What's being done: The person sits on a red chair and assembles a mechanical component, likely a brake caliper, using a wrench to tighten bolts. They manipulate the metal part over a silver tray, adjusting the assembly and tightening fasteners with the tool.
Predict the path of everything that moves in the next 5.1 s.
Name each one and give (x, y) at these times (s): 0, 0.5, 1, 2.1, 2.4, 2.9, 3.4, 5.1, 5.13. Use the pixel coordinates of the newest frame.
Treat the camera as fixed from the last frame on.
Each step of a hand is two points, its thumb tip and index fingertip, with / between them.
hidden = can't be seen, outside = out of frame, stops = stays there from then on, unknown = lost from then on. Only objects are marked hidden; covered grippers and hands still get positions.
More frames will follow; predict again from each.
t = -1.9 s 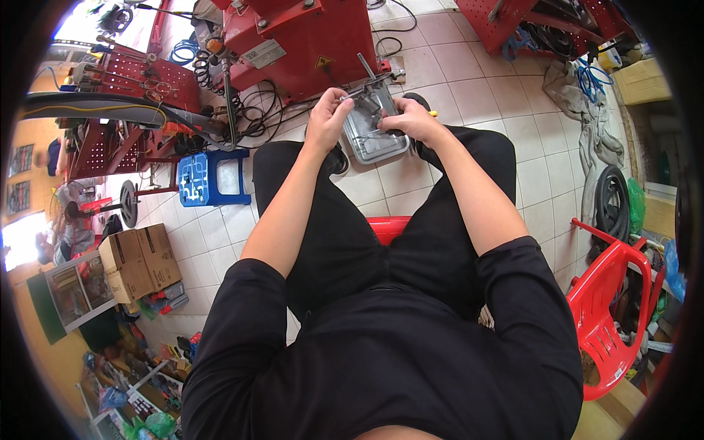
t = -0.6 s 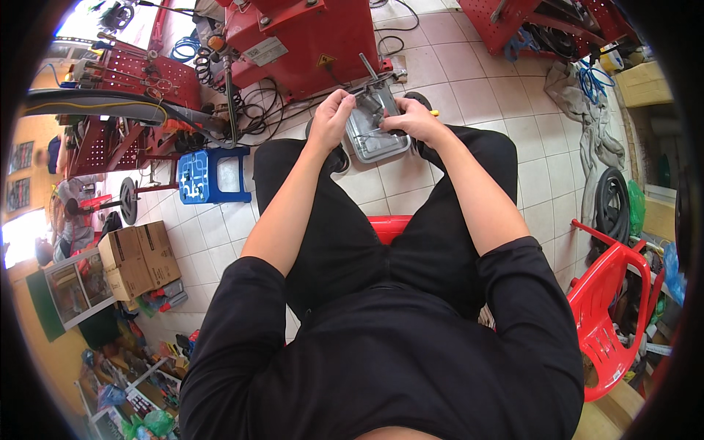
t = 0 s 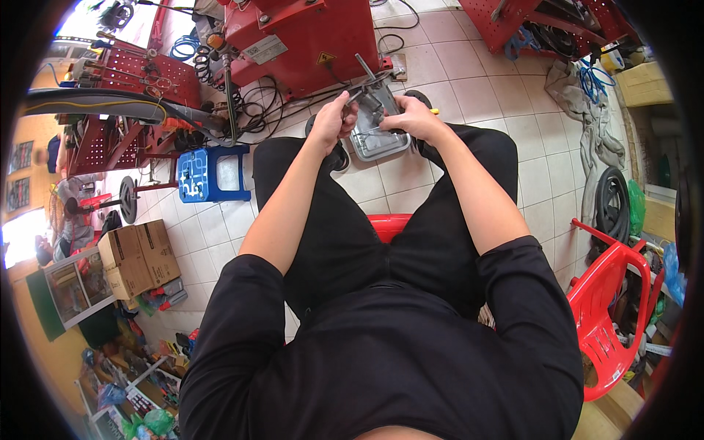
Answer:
metal cage-shaped puller assembly: (382, 96) (393, 86) (416, 81) (406, 85) (378, 90) (359, 126) stops
steel bolt: (353, 97) (332, 104) hidden hidden hidden hidden hidden hidden hidden
steel bolt: (397, 71) (410, 65) (438, 67) (429, 70) (398, 76) (375, 103) stops
left hand: (343, 91)/(351, 113) (329, 94)/(339, 107) (364, 129)/(371, 137) (384, 100)/(392, 111) (379, 81)/(385, 88) (349, 104)/(368, 117) stops
right hand: (383, 124)/(382, 112) (387, 116)/(391, 107) (405, 107)/(412, 103) (398, 103)/(400, 106) (373, 118)/(376, 114) (376, 95)/(388, 119) (378, 96)/(385, 110) (380, 101)/(382, 91) (380, 101)/(382, 91)

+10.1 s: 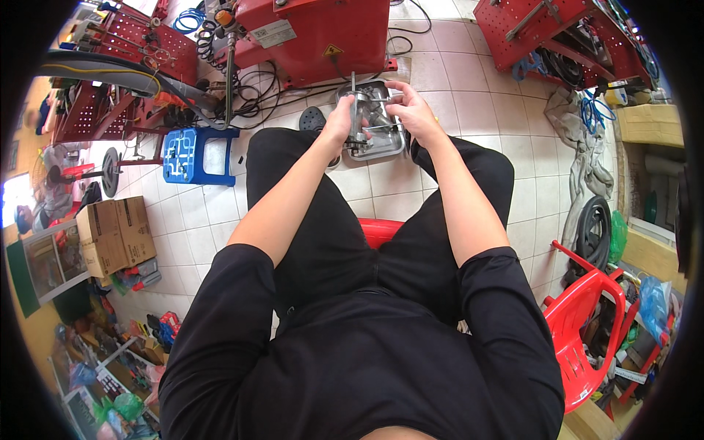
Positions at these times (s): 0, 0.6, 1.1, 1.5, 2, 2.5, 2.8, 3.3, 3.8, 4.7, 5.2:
right hand: (383, 103)/(384, 88) (382, 105)/(385, 95) (390, 91)/(389, 108) (387, 93)/(387, 107) (388, 104)/(391, 107) (393, 89)/(391, 102) (394, 92)/(390, 107) (386, 97)/(386, 97) (389, 98)/(388, 109) (391, 96)/(389, 110) (389, 94)/(389, 94)

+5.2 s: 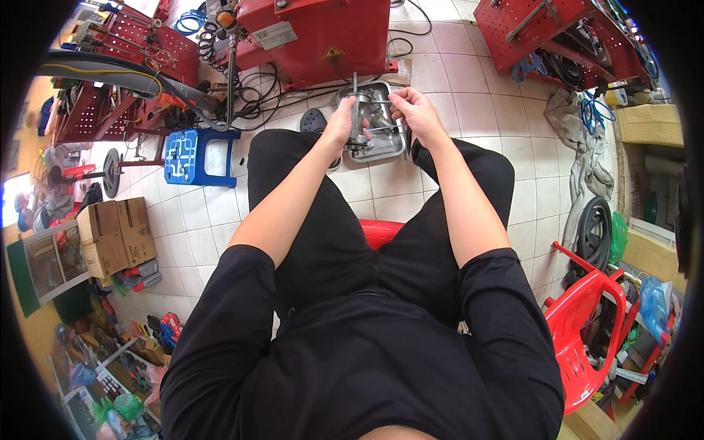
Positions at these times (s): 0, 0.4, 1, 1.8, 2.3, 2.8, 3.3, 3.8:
metal cage-shaped puller assembly: (356, 122) (357, 121) (357, 122) (345, 116) (337, 119) (336, 112) (341, 105) (370, 94)
steel bolt: (382, 101) (382, 102) (383, 101) (391, 107) (376, 135) (366, 154) hidden hidden
left hand: (351, 98)/(365, 112) (350, 98)/(366, 112) (351, 98)/(365, 111) (322, 96)/(347, 100) (317, 100)/(344, 101) (312, 96)/(342, 98) (313, 94)/(345, 87) (343, 74)/(375, 74)
right hand: (389, 96)/(389, 96) (390, 95)/(391, 112) (392, 97)/(391, 98) (385, 111)/(389, 111) (379, 155)/(379, 155) (367, 160)/(365, 160) (375, 84)/(383, 100) (384, 120)/(380, 137)

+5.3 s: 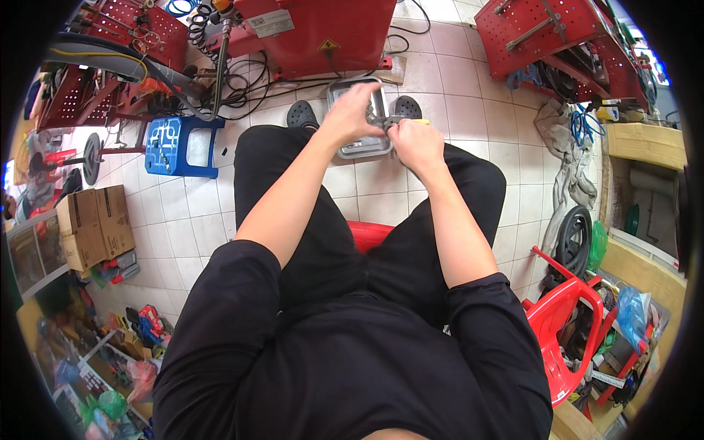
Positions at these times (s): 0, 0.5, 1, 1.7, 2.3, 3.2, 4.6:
metal cage-shaped puller assembly: (381, 119) (388, 133) (379, 127) (341, 97) (371, 110) (389, 126) (385, 120)
left hand: (381, 124)/(377, 85) (389, 162)/(401, 119) (390, 101)/(388, 105) (302, 74)/(340, 81) (394, 111)/(384, 105) (379, 136)/(388, 108) (380, 117)/(387, 103)
right hand: (395, 128)/(403, 139) (398, 126)/(407, 133) (420, 102)/(415, 110) (374, 125)/(374, 140) (402, 97)/(406, 106) (406, 112)/(417, 121) (404, 114)/(414, 123)

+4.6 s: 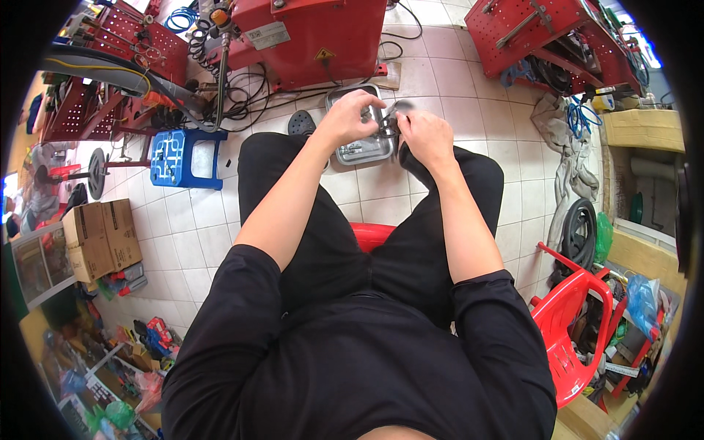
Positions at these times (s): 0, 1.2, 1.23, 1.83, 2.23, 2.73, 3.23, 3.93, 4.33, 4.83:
metal cage-shaped puller assembly: (382, 122) (387, 128) (388, 128) (392, 124) (389, 126) (392, 124) (391, 123) (396, 127) (394, 125) (383, 119)
left hand: (376, 119)/(383, 105) (366, 94)/(363, 91) (369, 99)/(366, 95) (386, 124)/(386, 115) (372, 98)/(370, 94) (377, 118)/(381, 104) (401, 142)/(398, 105) (295, 61)/(284, 62) (385, 132)/(387, 100) (397, 134)/(389, 105)
right hand: (399, 115)/(410, 123) (397, 115)/(408, 125) (398, 115)/(408, 124) (402, 111)/(412, 121) (393, 119)/(404, 126) (400, 115)/(410, 124) (401, 113)/(409, 121) (401, 114)/(410, 123) (401, 113)/(410, 121) (389, 113)/(400, 108)

